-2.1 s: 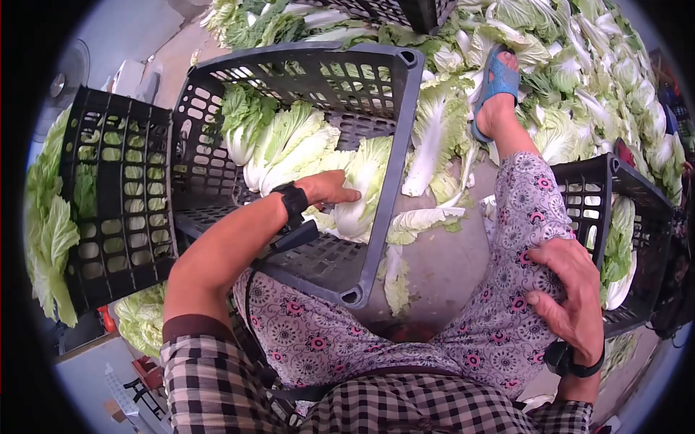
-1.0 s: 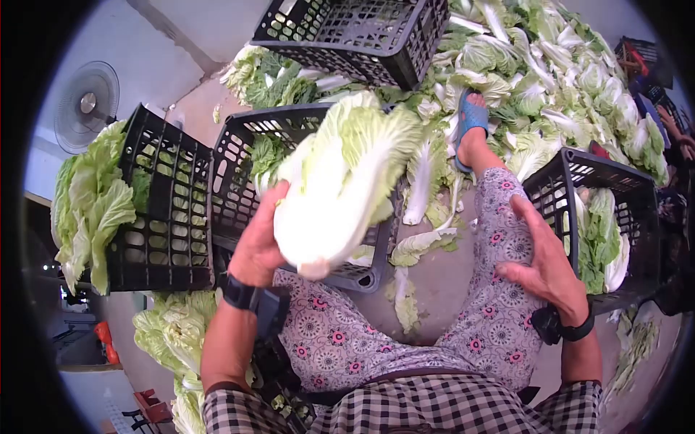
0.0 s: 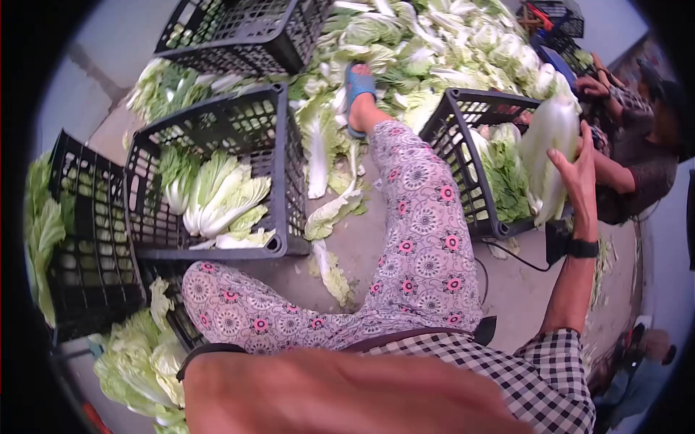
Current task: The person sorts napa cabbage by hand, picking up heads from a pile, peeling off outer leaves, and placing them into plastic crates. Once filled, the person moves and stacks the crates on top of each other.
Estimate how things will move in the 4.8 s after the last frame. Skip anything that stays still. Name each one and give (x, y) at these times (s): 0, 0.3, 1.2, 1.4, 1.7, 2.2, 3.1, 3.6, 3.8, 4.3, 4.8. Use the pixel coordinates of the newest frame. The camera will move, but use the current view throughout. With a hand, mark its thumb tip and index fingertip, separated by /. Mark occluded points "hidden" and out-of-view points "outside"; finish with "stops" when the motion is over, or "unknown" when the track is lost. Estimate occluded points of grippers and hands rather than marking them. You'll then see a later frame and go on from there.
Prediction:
large pale napa cabbage: (551, 154) (496, 158) (496, 158) (496, 158) hidden hidden hidden hidden hidden hidden hidden
green-leafed napa cabbage: (177, 179) (177, 179) (177, 179) (177, 179) (177, 179) (177, 175) (197, 164) (344, 190) (317, 192) (307, 201) (517, 108)
right hand: (553, 148)/(579, 123) (490, 165)/(494, 127) (401, 199)/(399, 161) (390, 185)/(386, 139) (352, 183)/(341, 146) (343, 174)/(341, 161) (344, 186)/(333, 125) (338, 199)/(331, 133) (317, 226)/(325, 133) (313, 231)/(318, 153) (524, 114)/(528, 97)

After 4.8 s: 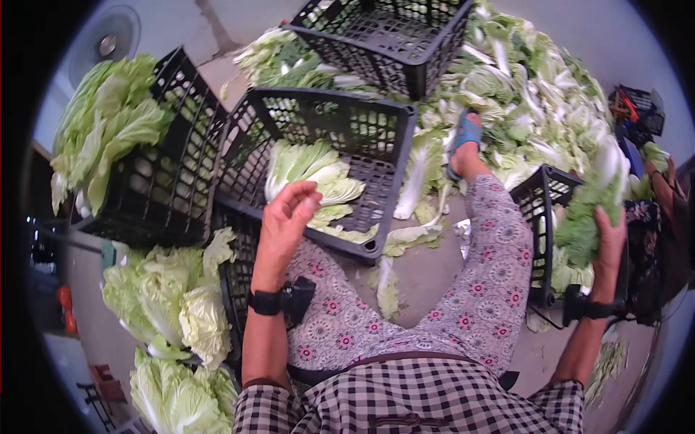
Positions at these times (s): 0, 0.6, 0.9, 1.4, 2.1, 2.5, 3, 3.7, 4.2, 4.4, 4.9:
green-leafed napa cabbage: (595, 201) (571, 250) stops
plump pale napa cabbage: (320, 174) (320, 174) (320, 174) (320, 174) (318, 182) (325, 187) (334, 127) (453, 225) (424, 204) (454, 203) (619, 196)
left hand: (314, 199)/(314, 186) (271, 187)/(272, 181) (267, 188)/(271, 184) (288, 134)/(293, 131) (300, 196)/(286, 189) (303, 200)/(289, 191) (290, 126)/(305, 138) (410, 262)/(405, 212) (414, 226)/(398, 206) (450, 229)/(429, 198) (395, 232)/(393, 213)
right hand: (600, 208)/(606, 194) (586, 253)/(591, 240) (587, 244)/(592, 232) (464, 219)/(454, 192) (467, 196)/(463, 186) (461, 213)/(456, 191) (453, 204)/(458, 167) (455, 266)/(456, 194) (434, 282)/(450, 190) (458, 254)/(466, 194) (609, 209)/(623, 196)

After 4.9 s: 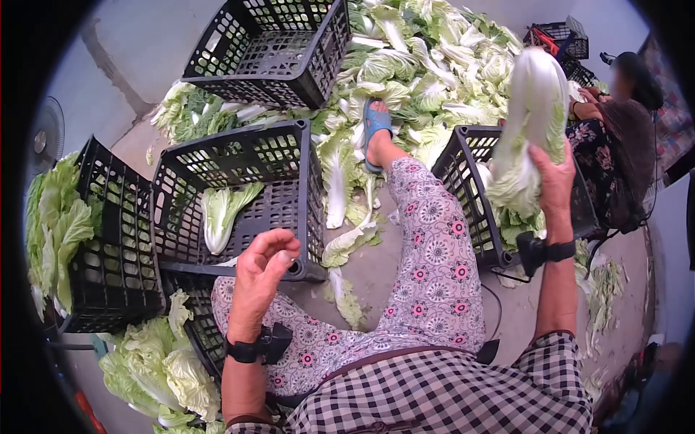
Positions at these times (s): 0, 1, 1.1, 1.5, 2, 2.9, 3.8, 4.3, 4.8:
plump pale napa cabbage: (532, 130) (533, 194) (528, 199) (528, 199) hidden hidden hidden hidden hidden
slender pale napa cabbage: (224, 215) (224, 215) (224, 215) (224, 215) (221, 210) (226, 174) (332, 236) (515, 166) (507, 206)
left hand: (291, 254)/(290, 235) (286, 264)/(291, 250) (274, 254)/(280, 240) (192, 181)/(200, 177) (210, 205)/(201, 212) (206, 175)/(218, 180) (354, 265)/(348, 239) (346, 289)/(346, 260) (309, 308)/(313, 283)
right hand: (533, 147)/(547, 127) (545, 193)/(551, 173) (529, 166)/(532, 147) (362, 202)/(355, 184) (369, 185)/(370, 182) (374, 199)/(370, 160) (362, 308)/(365, 185) (530, 182)/(543, 138) (501, 232)/(498, 207)

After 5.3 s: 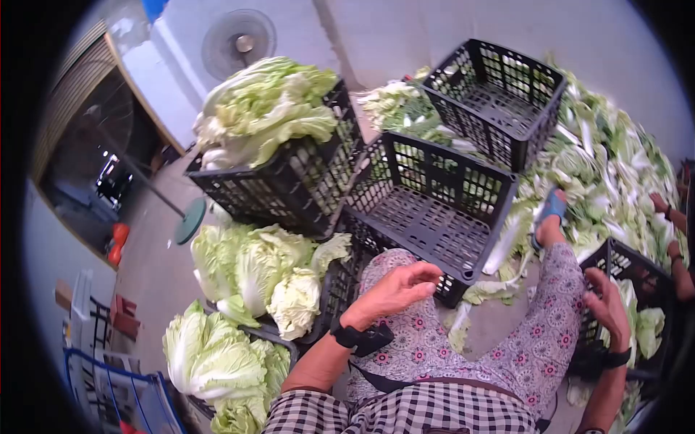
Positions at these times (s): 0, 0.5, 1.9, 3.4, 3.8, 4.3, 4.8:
napa cabbage with loose green leaves: (271, 87) (271, 87) (271, 87) (243, 96) (226, 108) (224, 104) (153, 141)
left hand: (434, 289)/(440, 276) (333, 286)/(333, 272) (293, 180)/(270, 152) (213, 115)/(205, 109) (207, 132)/(210, 128) (222, 150)/(201, 123) (168, 143)/(162, 150)
right hand: (586, 298)/(588, 275) (567, 303)/(571, 276) (587, 320)/(586, 282) (537, 250)/(530, 243) (537, 250)/(528, 243) (540, 251)/(531, 242) (549, 254)/(540, 247)

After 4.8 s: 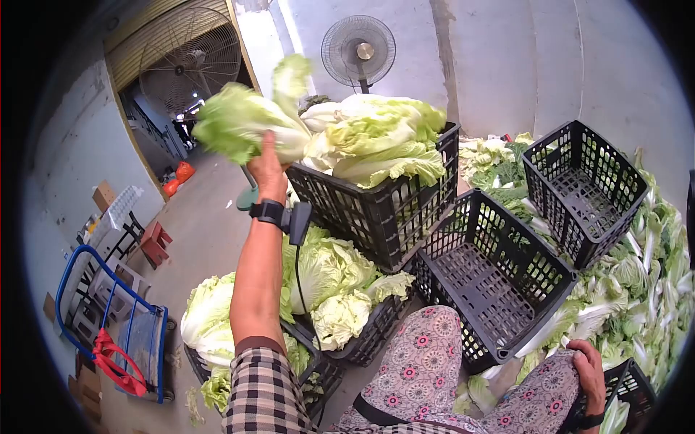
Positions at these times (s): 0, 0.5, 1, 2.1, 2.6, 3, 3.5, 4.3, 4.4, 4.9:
napa cabbage with loose green leaves: (255, 122) (289, 128) (548, 383) hidden hidden hidden hidden hidden hidden hidden
yellowish ruffled napa cabbage: (375, 130) (375, 130) (375, 130) (375, 130) (377, 129) (364, 116) (342, 92) (573, 334) (560, 335) (553, 355)
left hand: (270, 130)/(260, 132) (263, 133)/(298, 120) (541, 354)/(551, 390) unknown
right hand: (577, 357)/(571, 348) (598, 363)/(617, 326) (530, 416)/(565, 372) unknown

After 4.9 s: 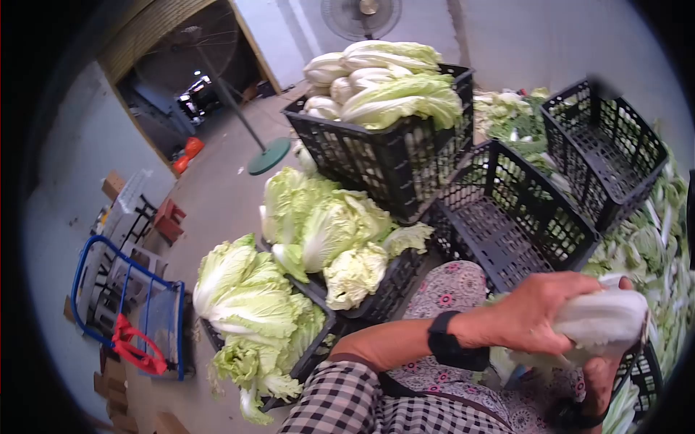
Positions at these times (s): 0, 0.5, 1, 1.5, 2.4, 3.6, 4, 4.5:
yellowish ruffled napa cabbage: (586, 320) (630, 315) hidden hidden hidden hidden hidden hidden
long leafy napa cabbage: (402, 105) (402, 105) (402, 105) (402, 105) (403, 96) (544, 266) (566, 292) (519, 341)
left hand: (560, 342)/(594, 280) (587, 342)/(581, 278) (555, 342)/(557, 322) (544, 316)/(545, 295) (379, 108)/(376, 79) (546, 224)/(553, 236) (541, 289)/(557, 299) (530, 312)/(538, 322)
right hand: (589, 369)/(625, 280) (599, 349)/(626, 303) unknown

